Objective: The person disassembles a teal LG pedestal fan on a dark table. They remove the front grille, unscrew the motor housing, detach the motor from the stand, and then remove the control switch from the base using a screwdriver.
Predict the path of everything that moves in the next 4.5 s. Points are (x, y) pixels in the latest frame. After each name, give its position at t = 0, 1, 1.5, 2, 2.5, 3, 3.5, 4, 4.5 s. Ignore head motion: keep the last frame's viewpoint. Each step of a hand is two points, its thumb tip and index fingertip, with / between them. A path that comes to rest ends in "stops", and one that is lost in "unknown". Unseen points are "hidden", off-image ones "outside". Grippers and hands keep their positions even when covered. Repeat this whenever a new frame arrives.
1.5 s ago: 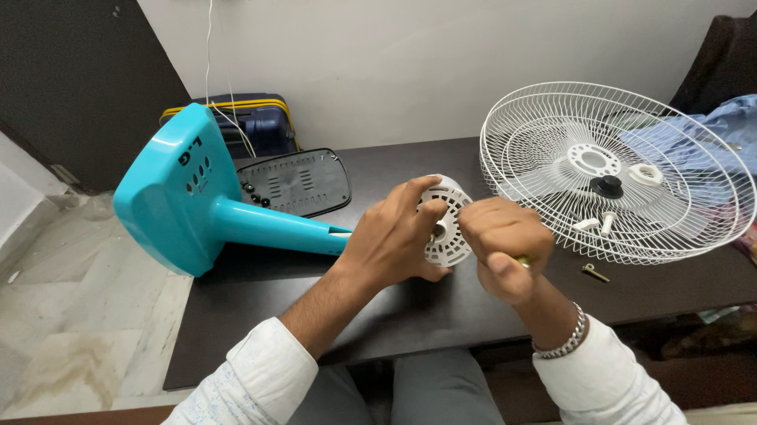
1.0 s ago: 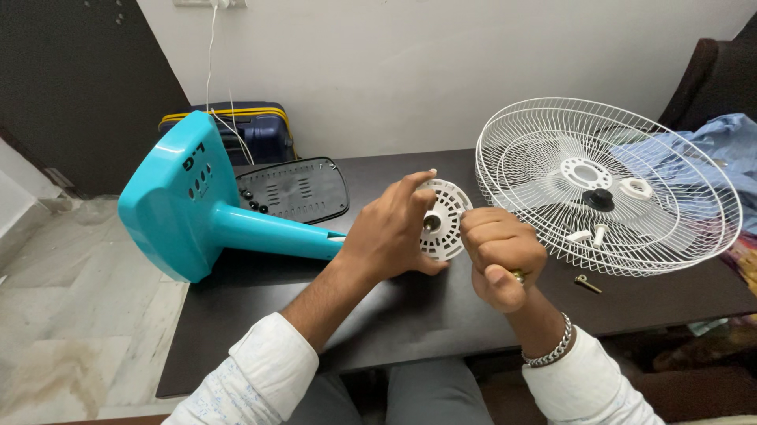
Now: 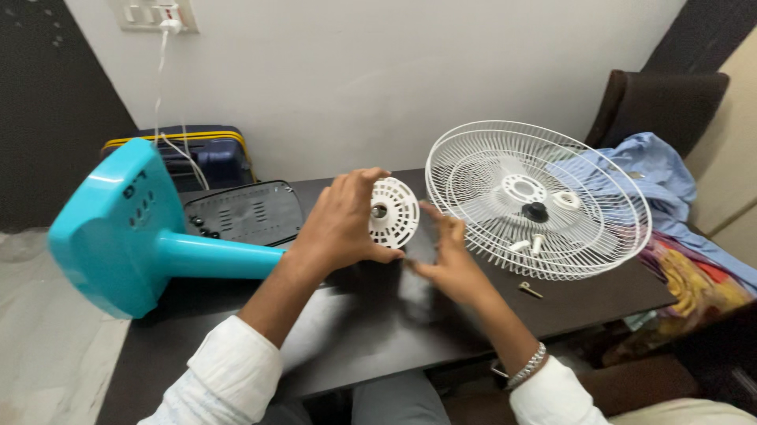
white fan motor housing: (383, 221) (381, 245) (379, 248) (378, 248) (378, 249) (375, 250) (372, 245) (370, 242) (366, 254)
white slotted round motor cover: (382, 213) (378, 260) (374, 276) (373, 279) (373, 282) stops
yellow-handled screwdriver: (444, 237) (418, 222) (412, 238) (409, 240) (407, 241) (406, 245) (407, 243) (393, 228) (363, 209)
left hand: (396, 259)/(383, 170) (385, 244)/(386, 219) (381, 268)/(378, 245) (380, 276)/(372, 249) (380, 278)/(373, 252) (379, 282)/(376, 252) (342, 293)/(343, 249) (365, 317)/(343, 266) (352, 291)/(343, 272)
right hand: (404, 265)/(425, 200) (386, 267)/(405, 216) (383, 272)/(395, 228) (382, 273)/(392, 233) (383, 272)/(392, 233) (387, 265)/(390, 235) (401, 270)/(379, 238) (381, 253)/(370, 244) (358, 236)/(348, 235)

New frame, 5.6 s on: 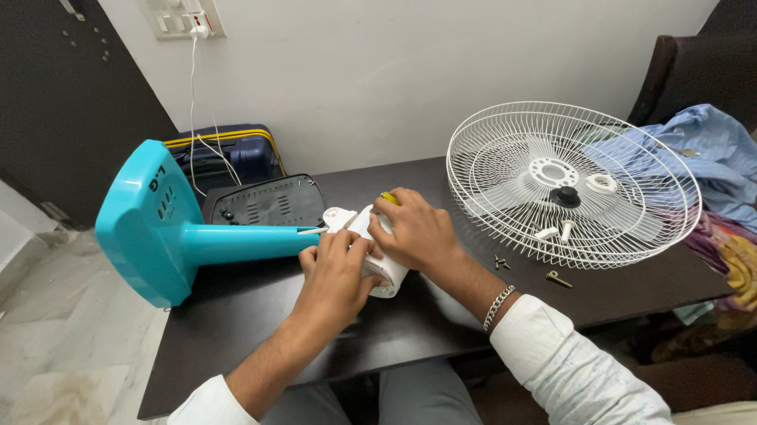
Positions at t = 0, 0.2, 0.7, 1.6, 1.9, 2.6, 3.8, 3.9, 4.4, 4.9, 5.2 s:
yellow-handled screwdriver: (389, 198) (390, 199) (393, 197) (393, 197) (390, 198) (383, 192) (389, 187) (389, 188) (377, 192) stops
left hand: (384, 282)/(377, 255) (379, 279)/(377, 255) (383, 279)/(378, 258) (386, 287)/(379, 264) (392, 292)/(366, 260) (397, 288)/(349, 249) (402, 291)/(361, 255) (403, 293)/(362, 253) (394, 302)/(386, 265) (373, 275)/(375, 267) (372, 284)/(369, 265)
right hand: (374, 218)/(379, 209) (375, 218)/(379, 210) (380, 214)/(383, 206) (382, 216)/(383, 210) (377, 215)/(380, 207) (365, 219)/(372, 208) (367, 213)/(375, 201) (364, 216)/(377, 202) (353, 225)/(372, 207) (354, 221)/(373, 207) (348, 225)/(369, 207)

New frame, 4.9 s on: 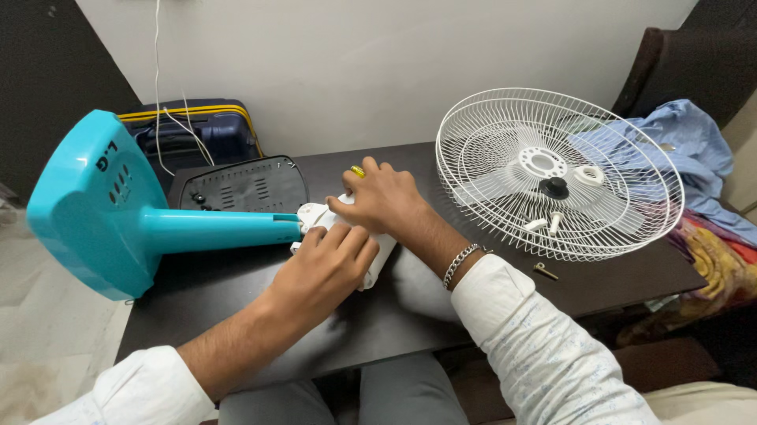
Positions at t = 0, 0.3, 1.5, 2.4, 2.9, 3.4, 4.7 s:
teal fan stand: (123, 220) (123, 220) (123, 220) (123, 220) (123, 220) (91, 234) (82, 278)
white fan motor housing: (355, 231) (356, 232) (352, 232) (367, 237) (367, 233) (354, 233) (379, 225)
white slotted round motor cover: (357, 269) (352, 273) (333, 265) (352, 283) (369, 270) (348, 213) (380, 197)
yellow-handled screwdriver: (357, 171) (353, 172) (362, 169) (409, 186) (403, 196) (396, 210) hidden
left hand: (352, 262)/(355, 253) (352, 271)/(349, 251) (350, 294)/(285, 233) (332, 286)/(324, 261) (347, 280)/(328, 259) (325, 246)/(306, 213) (215, 287)/(249, 222)
right hand: (333, 205)/(354, 190) (327, 208)/(350, 190) (330, 197)/(353, 186) (384, 205)/(386, 195) (395, 220)/(378, 199) (358, 281)/(381, 183) (375, 255)/(406, 169)

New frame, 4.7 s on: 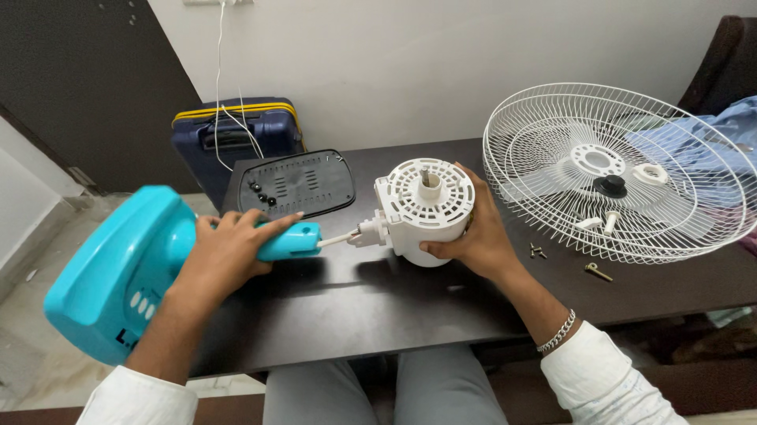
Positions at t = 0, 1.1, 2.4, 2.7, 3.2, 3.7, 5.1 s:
teal fan stand: (160, 254) (240, 225) stops
white fan motor housing: (426, 221) (463, 221) (457, 222) (454, 223) (461, 227) (449, 221) (439, 220)
white slotted round motor cover: (428, 192) (456, 205) (449, 198) (446, 198) (453, 208) (437, 195) (423, 179)
left hand: (269, 270)/(301, 211) (466, 265)/(493, 193) (475, 233)/(468, 200) (475, 235)/(463, 201) (466, 262)/(463, 198) (459, 227)/(448, 192) (440, 200)/(425, 182)
right hand: (420, 250)/(456, 166) (457, 271)/(495, 168) (440, 266)/(494, 182) (441, 271)/(488, 177) (450, 274)/(496, 182) (431, 252)/(481, 182) (420, 239)/(461, 141)

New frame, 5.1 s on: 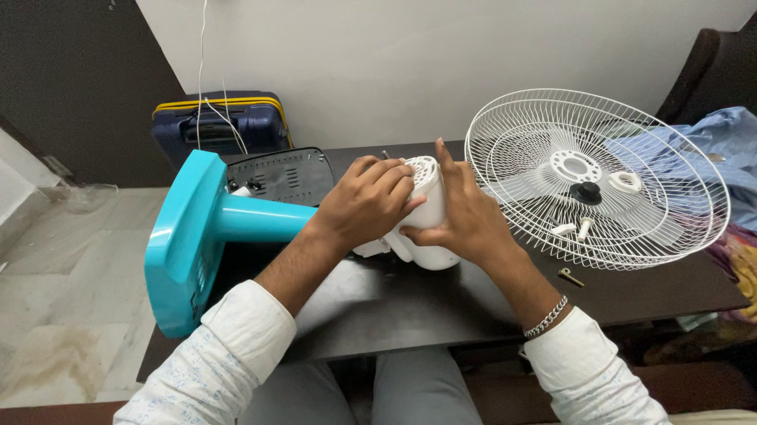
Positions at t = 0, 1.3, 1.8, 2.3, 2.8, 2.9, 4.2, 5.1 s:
white fan motor housing: (420, 218) (433, 226) (436, 225) (434, 228) (435, 230) (433, 229) (421, 232) (419, 201)
white slotted round motor cover: (405, 177) (421, 187) (427, 190) (427, 202) (427, 205) (427, 204) (383, 145) hidden
yellow-handled screwdriver: hidden hidden (465, 199) (472, 211) (471, 212) (468, 211) (466, 220) (463, 221)
left hand: (422, 198)/(407, 180) (445, 218)/(435, 190) (446, 216)/(441, 187) (436, 254)/(446, 136) (434, 257)/(438, 160) (431, 258)/(438, 158) (396, 124)/(400, 130) (398, 207)/(392, 156)
right hand: (402, 237)/(443, 140) (407, 250)/(462, 165) (413, 255)/(475, 171) (416, 266)/(473, 184) (414, 270)/(472, 184) (415, 269)/(472, 183) (424, 277)/(443, 219) (464, 244)/(454, 232)

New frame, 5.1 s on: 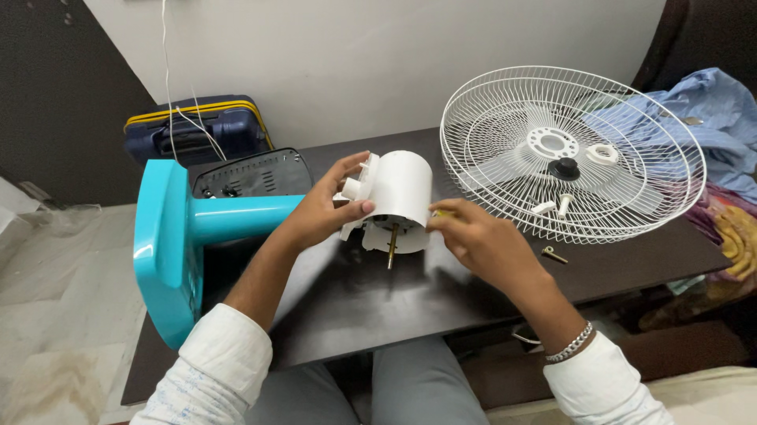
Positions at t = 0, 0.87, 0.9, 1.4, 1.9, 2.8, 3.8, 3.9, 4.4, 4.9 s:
white fan motor housing: (396, 198) (407, 185) (407, 185) (411, 201) (408, 200) (408, 201) (406, 200) (405, 199) (394, 200) (398, 204)
white slotted round motor cover: hidden (467, 236) (470, 234) (577, 237) (523, 281) (651, 236) (619, 192) (617, 193) (608, 196) (608, 196)
yellow-handled screwdriver: (444, 215) (523, 245) (526, 243) (646, 253) (583, 330) (704, 313) (638, 190) (608, 198) (435, 243) (444, 232)
left hand: (374, 206)/(367, 155) (461, 278)/(466, 168) (463, 276)/(465, 164) (417, 214)/(409, 161) (411, 220)/(410, 195) (412, 222)/(414, 204) (392, 206)/(400, 196) (389, 202)/(391, 190) (340, 239)/(353, 190) (350, 232)/(355, 192)
right hand: (447, 238)/(436, 226) (492, 246)/(488, 231) (496, 246)/(491, 230) (615, 247)/(622, 225) (559, 319)/(558, 300) (674, 294)/(681, 275) (596, 198)/(613, 176) (566, 206)/(577, 186) (412, 254)/(429, 198) (437, 242)/(429, 195)

